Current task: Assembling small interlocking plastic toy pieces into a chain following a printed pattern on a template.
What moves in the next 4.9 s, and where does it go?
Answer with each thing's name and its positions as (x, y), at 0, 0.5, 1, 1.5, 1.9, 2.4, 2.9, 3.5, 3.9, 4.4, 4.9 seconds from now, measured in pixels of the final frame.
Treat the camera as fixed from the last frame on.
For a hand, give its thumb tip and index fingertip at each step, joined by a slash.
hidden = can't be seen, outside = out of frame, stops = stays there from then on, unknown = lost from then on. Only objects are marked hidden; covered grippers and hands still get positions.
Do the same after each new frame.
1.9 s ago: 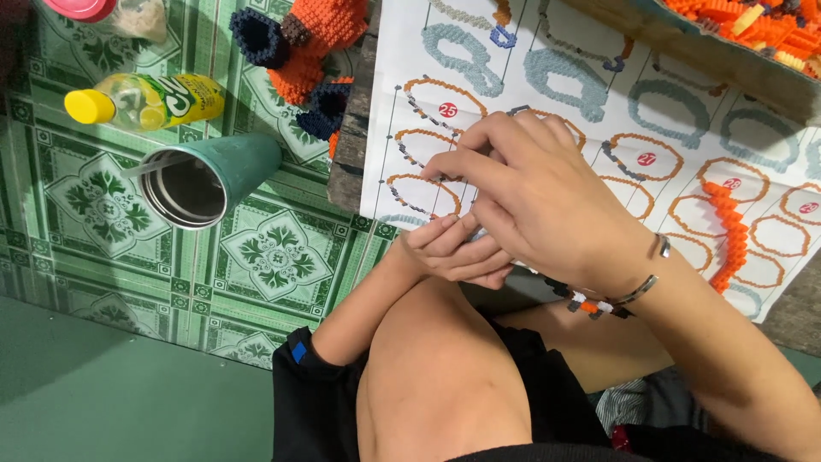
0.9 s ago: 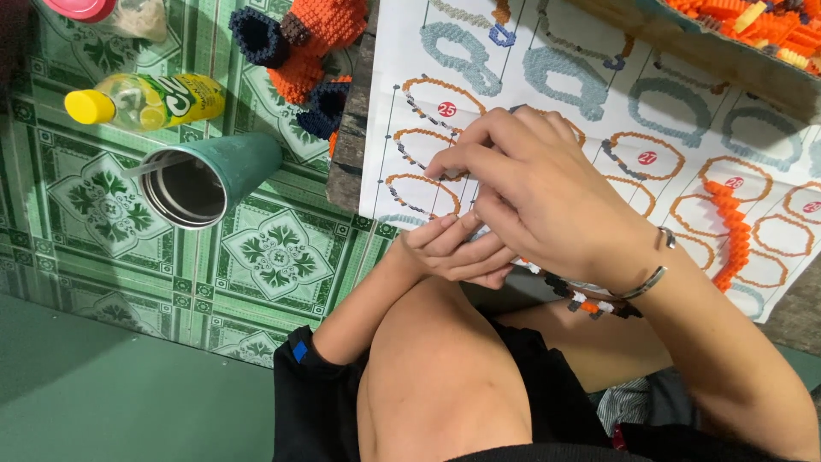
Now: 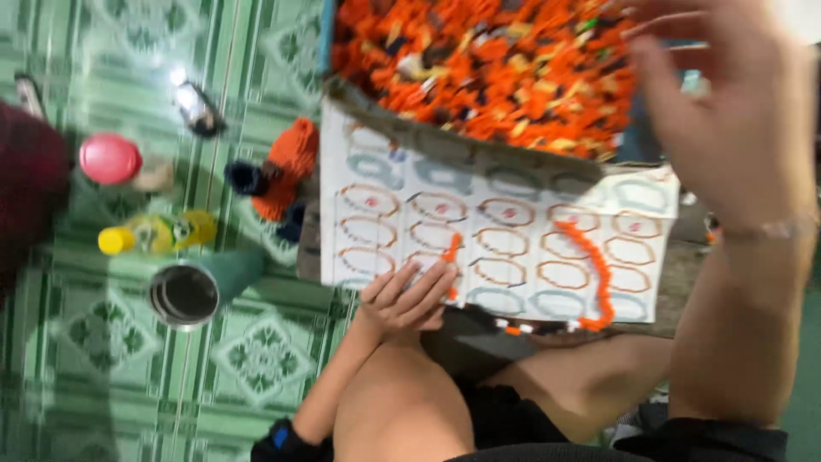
left hand: (443, 305)/(452, 272) (439, 315)/(451, 279) (443, 321)/(449, 285) (439, 321)/(446, 282) (435, 321)/(446, 284) stops
right hand: (627, 60)/(625, 34) (517, 89)/(504, 57) (573, 14)/outside (521, 15)/(531, 11) outside outside outside outside outside outside outside

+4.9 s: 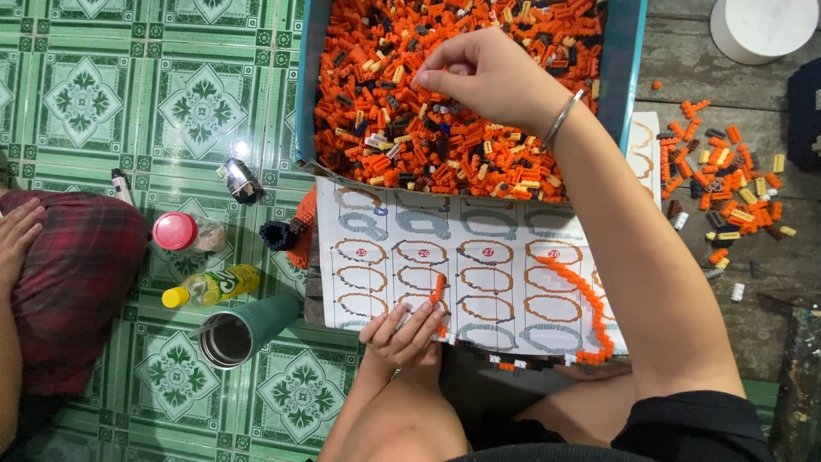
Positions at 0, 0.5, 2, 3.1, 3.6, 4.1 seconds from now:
right hand: (423, 76)/(422, 86) (425, 72)/(418, 41) (410, 110)/(411, 109) (424, 122)/(420, 118) (410, 108)/(413, 108) (405, 169)/(398, 123)

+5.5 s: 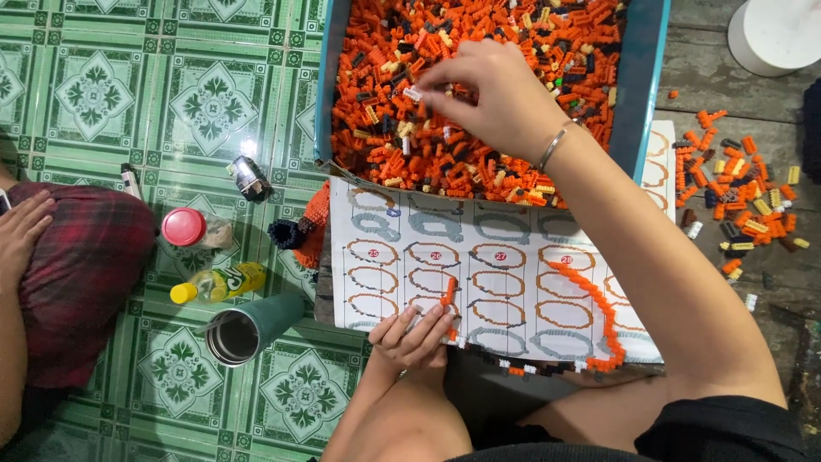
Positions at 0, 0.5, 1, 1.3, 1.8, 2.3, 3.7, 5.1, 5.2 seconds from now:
left hand: (439, 343)/(450, 314) (442, 342)/(452, 314) (442, 344)/(452, 314) (443, 346)/(451, 313) (442, 344)/(450, 315) (442, 343)/(451, 313) (409, 172)/(393, 138) (448, 303)/(445, 284) (454, 310)/(450, 289)
right hand: (424, 100)/(426, 96) (451, 136)/(444, 145) (446, 156)/(446, 152) (440, 114)/(439, 108) (485, 31)/(465, 46) (434, 138)/(432, 140) (428, 154)/(428, 149) (452, 257)/(448, 249) (452, 260)/(442, 249)

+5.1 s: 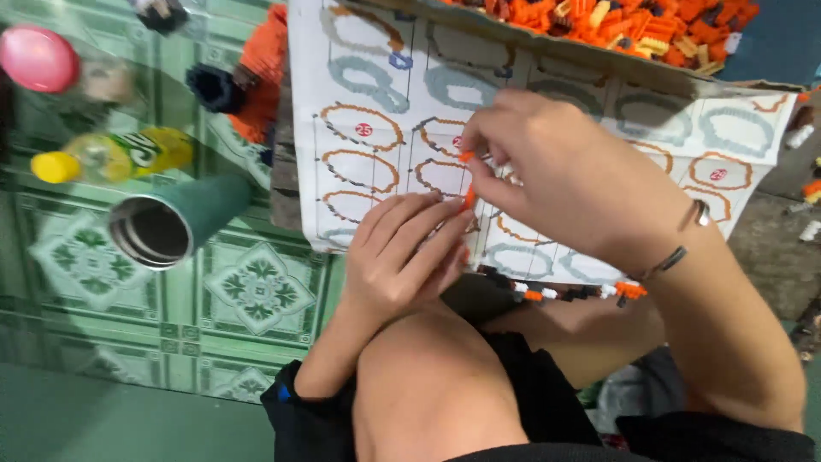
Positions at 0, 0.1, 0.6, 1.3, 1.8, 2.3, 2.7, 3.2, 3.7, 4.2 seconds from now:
small orange brick: hidden hidden hidden hidden (521, 191) (525, 200) (511, 210) (507, 218) (515, 216) (512, 207)
small orange brick: (467, 157) (466, 162) (465, 188) stops
left hand: (466, 234)/(467, 209) (472, 242)/(471, 213) (471, 278)/(486, 218) (473, 275)/(495, 221) (473, 267)/(496, 229) stops
right hand: (485, 169)/(480, 154) (486, 173)/(470, 153) (520, 172)/(484, 137) (484, 189)/(473, 166) (533, 199)/(523, 180) (530, 225)/(541, 184) (518, 221)/(517, 207) (518, 227)/(521, 214) (525, 231)/(525, 211) (521, 218)/(523, 199)

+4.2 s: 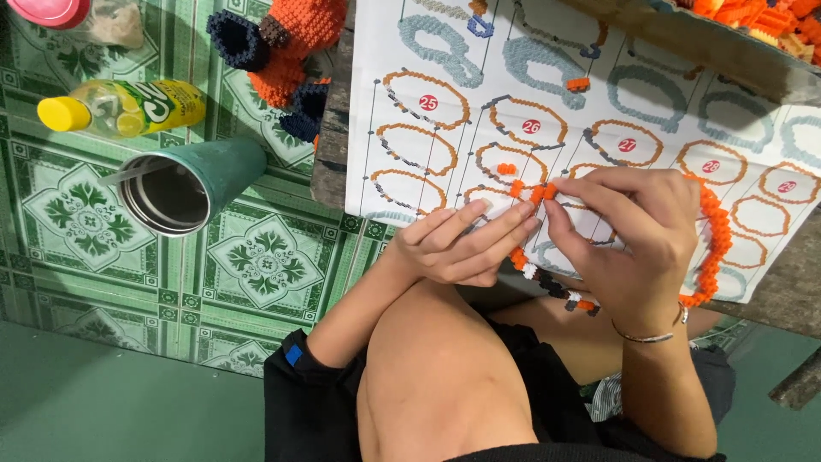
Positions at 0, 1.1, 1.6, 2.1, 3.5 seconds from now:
left hand: (501, 259)/(535, 215) (500, 261)/(537, 217) (501, 258)/(537, 214) (513, 249)/(533, 217) (518, 249)/(507, 230)
right hand: (556, 206)/(564, 184) (556, 206)/(565, 185) (562, 199)/(563, 187) (537, 198)/(545, 188) (563, 202)/(566, 178)

